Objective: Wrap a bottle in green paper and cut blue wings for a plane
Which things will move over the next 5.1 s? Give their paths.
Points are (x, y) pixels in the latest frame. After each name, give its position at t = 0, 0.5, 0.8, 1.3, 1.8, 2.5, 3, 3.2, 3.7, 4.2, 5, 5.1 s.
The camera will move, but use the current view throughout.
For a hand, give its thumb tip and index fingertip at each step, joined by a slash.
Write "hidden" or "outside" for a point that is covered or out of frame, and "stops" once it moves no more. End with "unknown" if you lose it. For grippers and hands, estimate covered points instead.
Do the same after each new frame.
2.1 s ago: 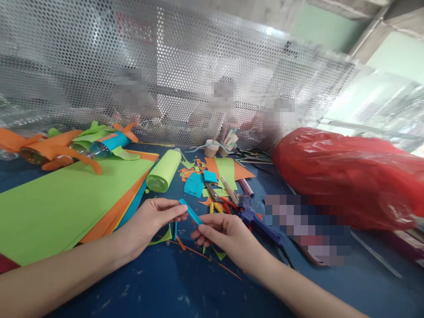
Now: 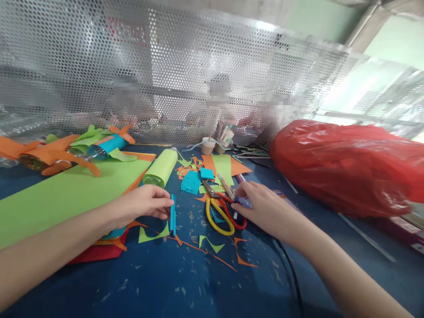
rolled blue paper strip: (172, 213) (172, 202) (168, 199) (170, 204) (171, 208) (172, 211) (173, 211) (172, 210) (171, 207) (174, 211) stops
dark blue hot glue gun: (244, 201) (243, 204) (240, 187) (226, 187) (207, 209) (207, 213) stops
left hand: (179, 206)/(172, 206) (173, 194)/(169, 195) (172, 191)/(166, 194) (173, 197)/(168, 199) (174, 203)/(171, 200) (174, 204)/(174, 200) (174, 205)/(176, 201) (174, 205)/(175, 201) (174, 198)/(173, 195) (174, 204)/(177, 199) stops
right hand: (234, 203)/(235, 198) (249, 216)/(252, 214) (245, 200)/(243, 197) (208, 194)/(214, 204) (195, 218)/(192, 218) (193, 222)/(193, 228) (193, 223)/(188, 220) (193, 223)/(189, 221) (193, 225)/(188, 223) (194, 224)/(190, 222) (195, 225)/(194, 233) (194, 225)/(192, 226)

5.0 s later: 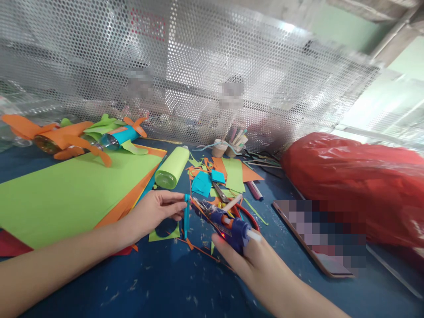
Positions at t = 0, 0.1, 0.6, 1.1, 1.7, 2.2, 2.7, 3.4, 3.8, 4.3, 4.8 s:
rolled blue paper strip: (187, 212) (187, 213) (187, 212) (188, 214) (187, 212) (187, 212) (185, 206) stops
dark blue hot glue gun: (231, 228) (231, 225) (231, 228) (232, 226) (231, 226) (232, 226) (228, 230) (227, 235) stops
left hand: (190, 205)/(191, 200) (190, 207)/(191, 201) (187, 205)/(189, 200) (188, 208)/(191, 202) (187, 205)/(190, 200) (187, 205)/(191, 200) (184, 198)/(185, 191) (184, 195)/(184, 182) stops
right hand: (215, 233)/(212, 241) (214, 233)/(209, 233) (215, 234)/(209, 236) (216, 231)/(213, 235) (217, 232)/(213, 239) (217, 232)/(213, 236) (216, 236)/(220, 251) (216, 239)/(215, 250) (216, 242)/(216, 256) (220, 242)/(219, 258) (223, 243)/(222, 260)

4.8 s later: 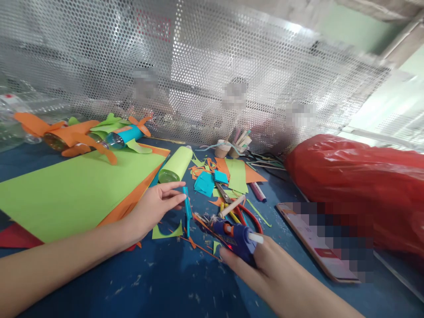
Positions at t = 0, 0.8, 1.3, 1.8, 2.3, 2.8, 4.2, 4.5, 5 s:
rolled blue paper strip: (187, 203) (187, 202) (198, 211) (206, 226) (207, 224) (213, 219) (210, 247) (214, 236) (212, 232)
dark blue hot glue gun: (234, 237) (260, 209) (272, 214) stops
left hand: (186, 195)/(187, 184) (188, 194)/(186, 183) (198, 200)/(195, 185) (204, 222)/(203, 204) (207, 224)/(206, 210) (205, 220)/(204, 213) (205, 244)/(214, 250) (199, 234)/(208, 243) (200, 229)/(204, 235)
right hand: (227, 243)/(226, 259) (262, 222)/(260, 210) (217, 235)/(217, 218) (205, 247)/(213, 246) (217, 242)/(217, 242) (227, 223)/(225, 225) (224, 249)/(223, 252) (225, 240)/(228, 240) (222, 234)/(230, 234)

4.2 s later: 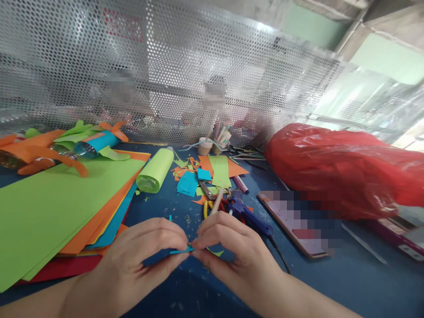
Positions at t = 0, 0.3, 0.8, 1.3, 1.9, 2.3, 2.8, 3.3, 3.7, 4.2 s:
rolled blue paper strip: (183, 251) (188, 237) (190, 233) (171, 209) (169, 206) (169, 200) (168, 197) (167, 194) (167, 196) (167, 201)
scissors with yellow and red handles: (211, 202) (211, 202) (211, 202) (211, 202) (211, 202) (212, 206) (219, 196) (211, 202) (193, 239) (192, 241)
left hand: (179, 248)/(186, 254) (174, 238)/(181, 247) (178, 232)/(182, 237) (169, 209)/(169, 213) (169, 207)/(168, 208) (168, 203)/(168, 197) (168, 200)/(168, 197) (169, 197)/(166, 192) (169, 193)/(166, 189) (175, 200)/(170, 199)
right hand: (198, 250)/(195, 253) (199, 239)/(202, 240) (201, 233)/(208, 232) (251, 214)/(244, 205) (213, 200)/(213, 192) (215, 213)/(225, 208) (223, 203)/(226, 207) (218, 205)/(208, 217) (201, 275)/(203, 261) (194, 290)/(197, 257)

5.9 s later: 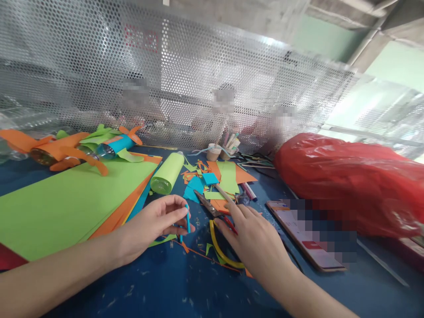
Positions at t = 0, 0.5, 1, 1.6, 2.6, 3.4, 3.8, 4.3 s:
rolled blue paper strip: (188, 218) (203, 235) (206, 233) (203, 237) (206, 232) (203, 231) (195, 221) (186, 211)
rolled blue paper strip: (181, 235) (181, 235) (197, 238) (200, 236) (204, 232) (201, 230) (193, 221) (184, 210)
scissors with yellow and red handles: (218, 219) (214, 210) (214, 210) (214, 210) (214, 210) (214, 210) (218, 218) (225, 212)
left hand: (193, 208)/(191, 212) (190, 226)/(189, 210) (198, 253)/(200, 221) (199, 254)/(203, 220) (203, 239)/(202, 223) (205, 247)/(204, 230) (202, 234)/(203, 224) (192, 217)/(196, 217)
right hand: (217, 222)/(219, 214) (202, 234)/(195, 225) (203, 228)/(213, 221) (197, 242)/(205, 227) (201, 235)/(206, 229) (195, 239)/(203, 227) (214, 226)/(219, 225) (215, 233)/(223, 218)

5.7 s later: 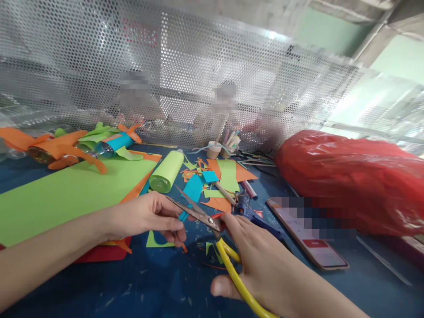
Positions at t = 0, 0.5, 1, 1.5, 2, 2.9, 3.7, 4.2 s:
rolled blue paper strip: (184, 216) (185, 217) (184, 206) (187, 214) (196, 226) (192, 241) (192, 238) hidden
rolled blue paper strip: (182, 216) (182, 216) (181, 205) (186, 212) (194, 224) (183, 217) (183, 217) hidden
scissors with yellow and red handles: (218, 233) (218, 236) (228, 201) (226, 200) (224, 210) stops
blue paper wing cutout: (193, 188) (193, 188) (193, 188) (193, 188) (193, 188) (196, 187) (201, 183) (171, 296)
left hand: (188, 225)/(189, 235) (188, 229)/(188, 240) (186, 211)/(192, 215) (190, 221)/(186, 230) (193, 227)/(196, 232) (198, 197)/(199, 189) (201, 190)/(201, 193) (192, 231)/(189, 242)
right hand: (202, 289)/(214, 232) (200, 284)/(219, 244) (227, 209)/(234, 207) (229, 210)/(236, 211) (201, 233)/(199, 223) (204, 243)/(193, 241) (205, 240)/(194, 239) (198, 252)/(194, 253)

